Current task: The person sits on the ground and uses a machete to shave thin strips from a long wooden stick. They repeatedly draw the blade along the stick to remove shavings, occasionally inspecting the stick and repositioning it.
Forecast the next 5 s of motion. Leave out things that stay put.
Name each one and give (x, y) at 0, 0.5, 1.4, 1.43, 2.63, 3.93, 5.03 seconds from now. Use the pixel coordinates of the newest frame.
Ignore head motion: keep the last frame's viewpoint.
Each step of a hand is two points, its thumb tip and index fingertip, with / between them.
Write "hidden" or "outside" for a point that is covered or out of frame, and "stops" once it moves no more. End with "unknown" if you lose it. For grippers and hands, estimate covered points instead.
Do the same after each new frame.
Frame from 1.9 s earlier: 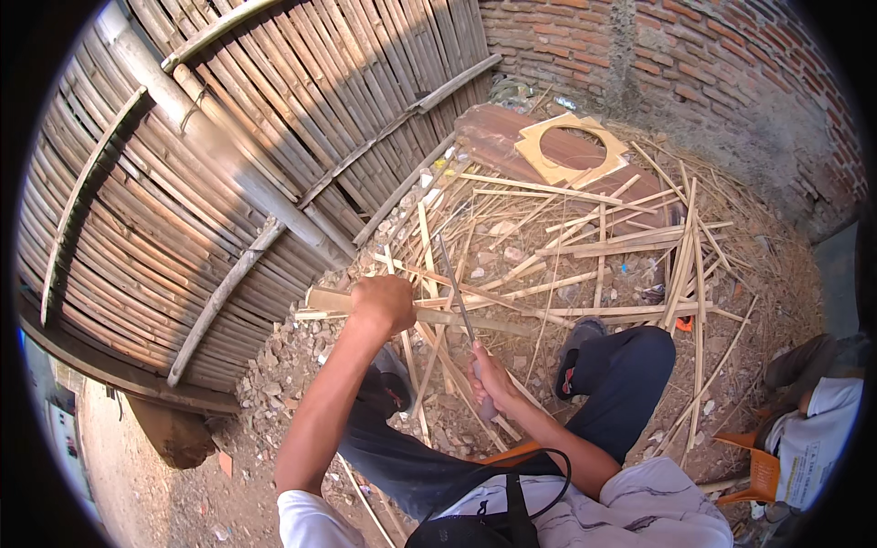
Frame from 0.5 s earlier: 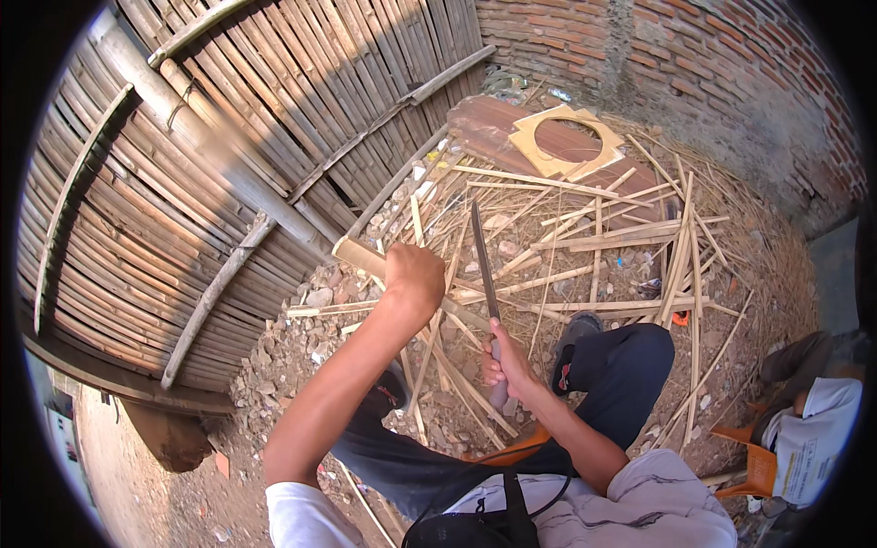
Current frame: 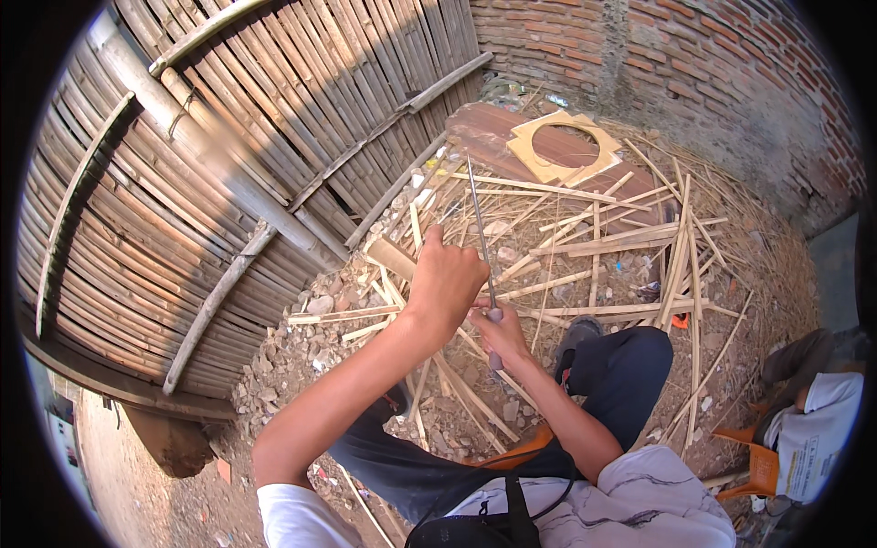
machete: (486, 260) (508, 251) (502, 309) (503, 303) (496, 318) (484, 317) (472, 320)
long flat bamboo stick: (445, 296) (461, 270) (466, 264) (464, 264) (458, 268) (434, 285) (437, 309)
left hand: (456, 286)/(455, 287) (464, 143)/(495, 157) (448, 133)/(470, 158) (446, 133)/(468, 158) (434, 137)/(452, 162) (365, 175)/(399, 193) (345, 218)/(376, 227)
right hand: (470, 314)/(468, 308) (492, 298)/(487, 300) (514, 330)/(501, 361) (516, 328)/(502, 359) (502, 335)/(499, 364) (494, 334)/(490, 363) (489, 347)/(491, 372)

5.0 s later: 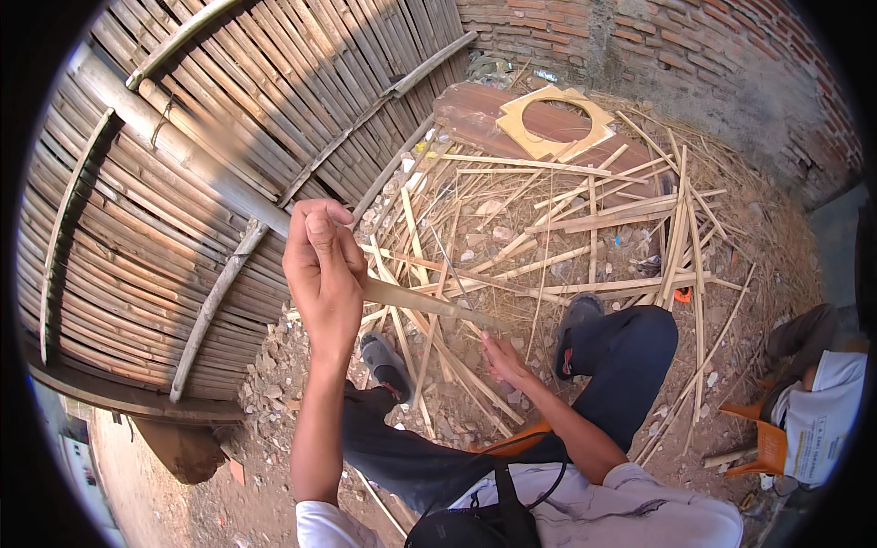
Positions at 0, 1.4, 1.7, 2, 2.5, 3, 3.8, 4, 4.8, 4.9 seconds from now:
machete: (467, 304) (519, 214) (527, 187) (517, 147) (405, 323) (401, 340) (441, 272) (421, 299) (412, 307) (409, 300)
long flat bamboo stick: (418, 301) (448, 341) (474, 296) (479, 256) (484, 253) (484, 251) (484, 280) (486, 281) (491, 256) (489, 254)
left hand: (313, 214)/(348, 220) (379, 490)/(334, 456) (432, 466)/(417, 444) (423, 411)/(437, 429) (461, 390)/(449, 400) (462, 393)/(443, 399) (452, 422)/(437, 431) (450, 420)/(445, 429) (444, 418)/(445, 450) (442, 420)/(443, 453)
right hand: (486, 331)/(489, 357) (486, 263)/(496, 282) (492, 239)/(503, 261) (505, 208)/(508, 236) (478, 352)/(503, 332) (472, 360)/(500, 332) (506, 303)/(526, 291) (497, 317)/(516, 297) (492, 320)/(514, 301) (495, 313)/(514, 292)

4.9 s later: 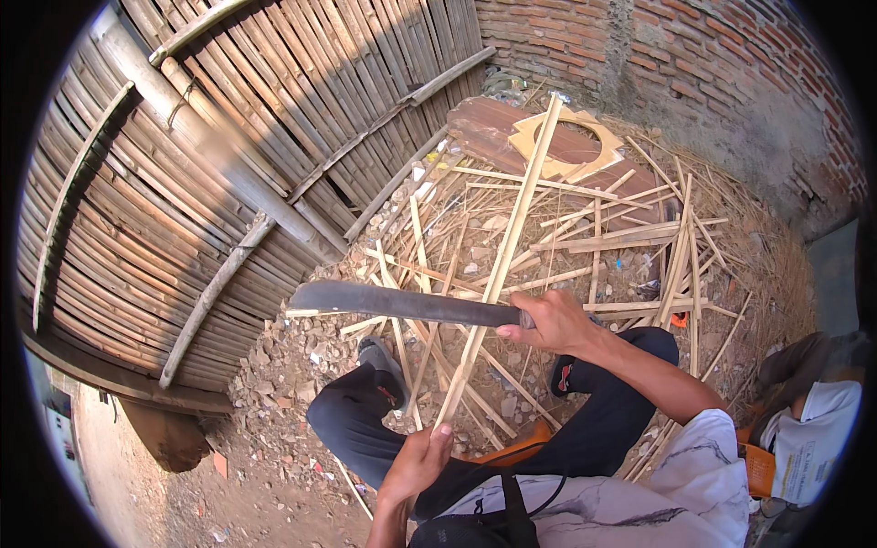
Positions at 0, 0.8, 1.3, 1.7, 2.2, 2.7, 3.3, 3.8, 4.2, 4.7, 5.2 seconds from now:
machete: (419, 306) (464, 249) (565, 161) (543, 196) (439, 315) (412, 372) (412, 352) (406, 355) (429, 295) (410, 343) (399, 364)
long flat bamboo stick: (502, 267) (479, 301) (459, 330) (443, 304) (490, 284) (497, 264) (498, 273) (504, 259) (494, 281) (504, 268) (500, 262)
left hand: (443, 426)/(442, 459) (412, 450)/(410, 479) (388, 476)/(390, 501) (391, 444)/(410, 463) (434, 413)/(450, 429) (450, 398)/(458, 423) (454, 402)/(456, 418) (458, 397)/(459, 410) (454, 409)/(454, 418) (455, 405)/(455, 416) (453, 401)/(452, 412)
right hand: (504, 324)/(522, 305) (525, 289)/(544, 282) (587, 207)/(602, 230) (560, 237)/(558, 249) (509, 345)/(531, 330) (481, 396)/(506, 372) (483, 378)/(509, 354) (476, 385)/(506, 360) (490, 348)/(520, 334) (480, 378)/(512, 358) (466, 389)/(499, 364)

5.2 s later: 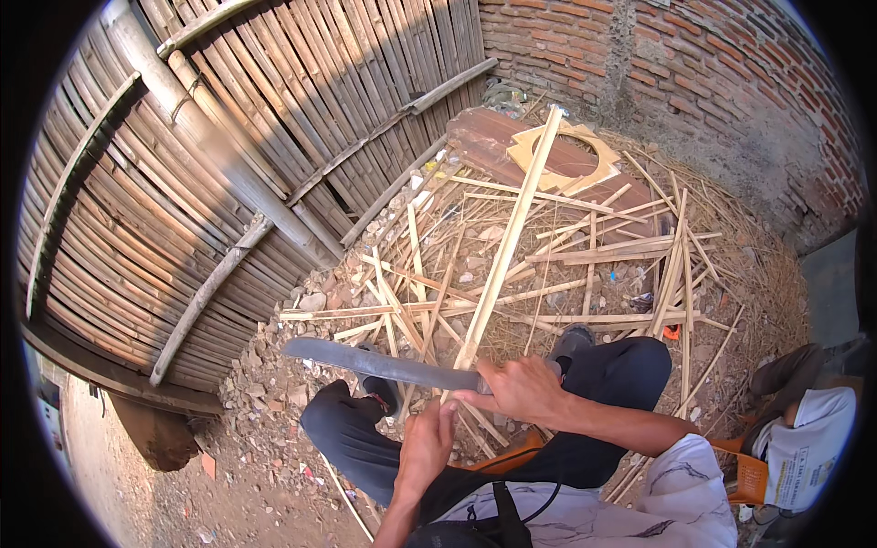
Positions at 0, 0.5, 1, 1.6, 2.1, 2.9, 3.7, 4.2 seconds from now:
machete: (397, 369) (407, 368) (412, 376) (411, 368) (416, 355) (421, 322) (489, 224) (486, 219)
long flat bamboo stick: (499, 270) (519, 276) (523, 271) (508, 264) (508, 270) (498, 270) (494, 296) (498, 313)
left hand: (451, 406)/(449, 418) (460, 407)/(460, 424) (463, 408)/(464, 425) (467, 391)/(468, 413) (466, 399)/(465, 423) (452, 405)/(453, 435) (436, 434)/(436, 464) (430, 449)/(435, 468)
right hand: (463, 395)/(496, 371) (478, 390)/(510, 371) (481, 395)/(515, 370) (483, 405)/(508, 385) (485, 386)/(511, 372) (492, 365)/(518, 351) (534, 282)/(553, 300) (505, 318)/(512, 320)

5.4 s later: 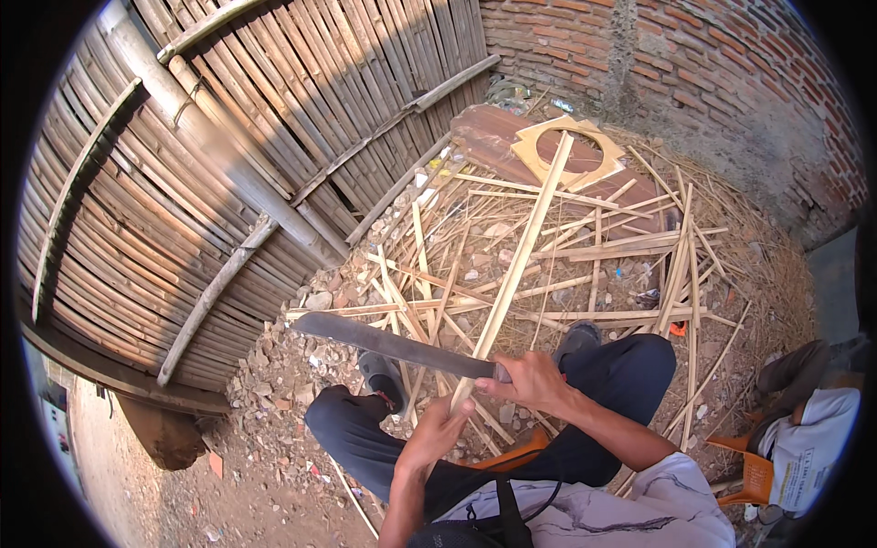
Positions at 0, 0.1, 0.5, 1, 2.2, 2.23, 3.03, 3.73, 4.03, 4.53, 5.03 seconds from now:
machete: (408, 349) (426, 317) (426, 329) (426, 328) (463, 289) (459, 285) (486, 261) (515, 207) (507, 244) (589, 221) (587, 187)
long flat bamboo stick: (510, 285) (500, 286) (497, 298) (496, 303) (484, 332) (484, 330) (483, 339) (482, 350) (467, 358) (444, 370) (408, 304)
left hand: (469, 399)/(472, 414) (460, 403)/(462, 426) (466, 406)/(469, 426) (465, 414)/(464, 430) (444, 442)/(439, 467) (443, 442)/(437, 467) (430, 455)/(427, 481) (429, 466)/(425, 491) unknown
right hand: (481, 381)/(503, 370) (486, 366)/(507, 360) (486, 370)/(510, 367) (488, 367)/(514, 365) (517, 313)/(544, 319) (515, 316)/(542, 320) (542, 300)/(561, 294) (567, 263)/(576, 260) (568, 278)/(573, 272) (605, 259)/(613, 266) (602, 240)/(612, 248)

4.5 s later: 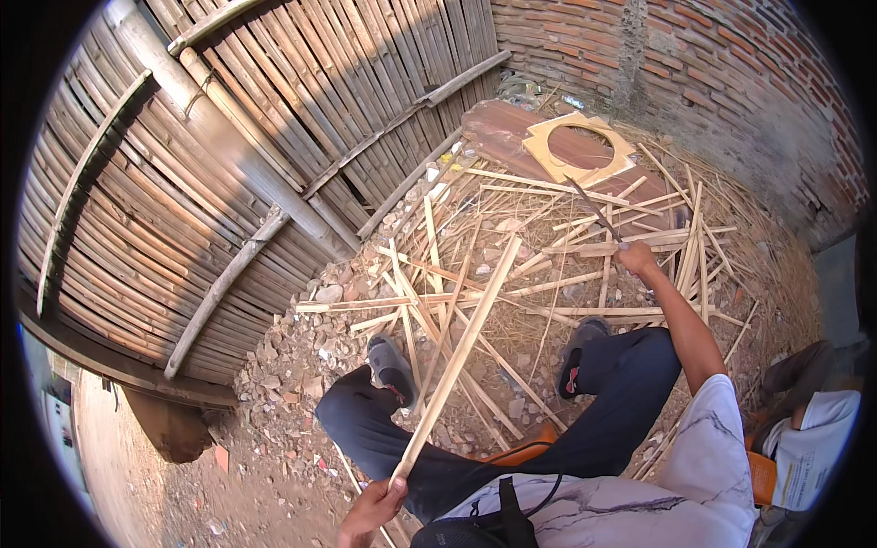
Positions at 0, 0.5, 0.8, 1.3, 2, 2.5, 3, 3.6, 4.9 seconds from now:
machete: (600, 216) (599, 183) (524, 163) (426, 305) (515, 264) (485, 278) (507, 270) (519, 299) (512, 305)
long flat bamboo stick: (456, 363) (423, 297) (460, 286) (500, 277) (390, 370) (443, 323) (467, 289) (492, 283) (489, 292)
left hand: (400, 477)/(400, 501) (372, 426)/(383, 451) (411, 402)/(421, 424) (471, 390)/(454, 396) (421, 365)/(409, 361) (455, 315)/(460, 315) (403, 188)/(417, 173) (442, 180)/(469, 208) (432, 202)/(455, 250)
right hand: (616, 255)/(623, 262) (613, 235)/(623, 244) (569, 248)/(583, 251) (506, 345)/(517, 341) (512, 341)/(509, 331) (484, 350)/(481, 339) (496, 326)/(495, 321) (523, 337)/(514, 367) (530, 327)/(522, 367)

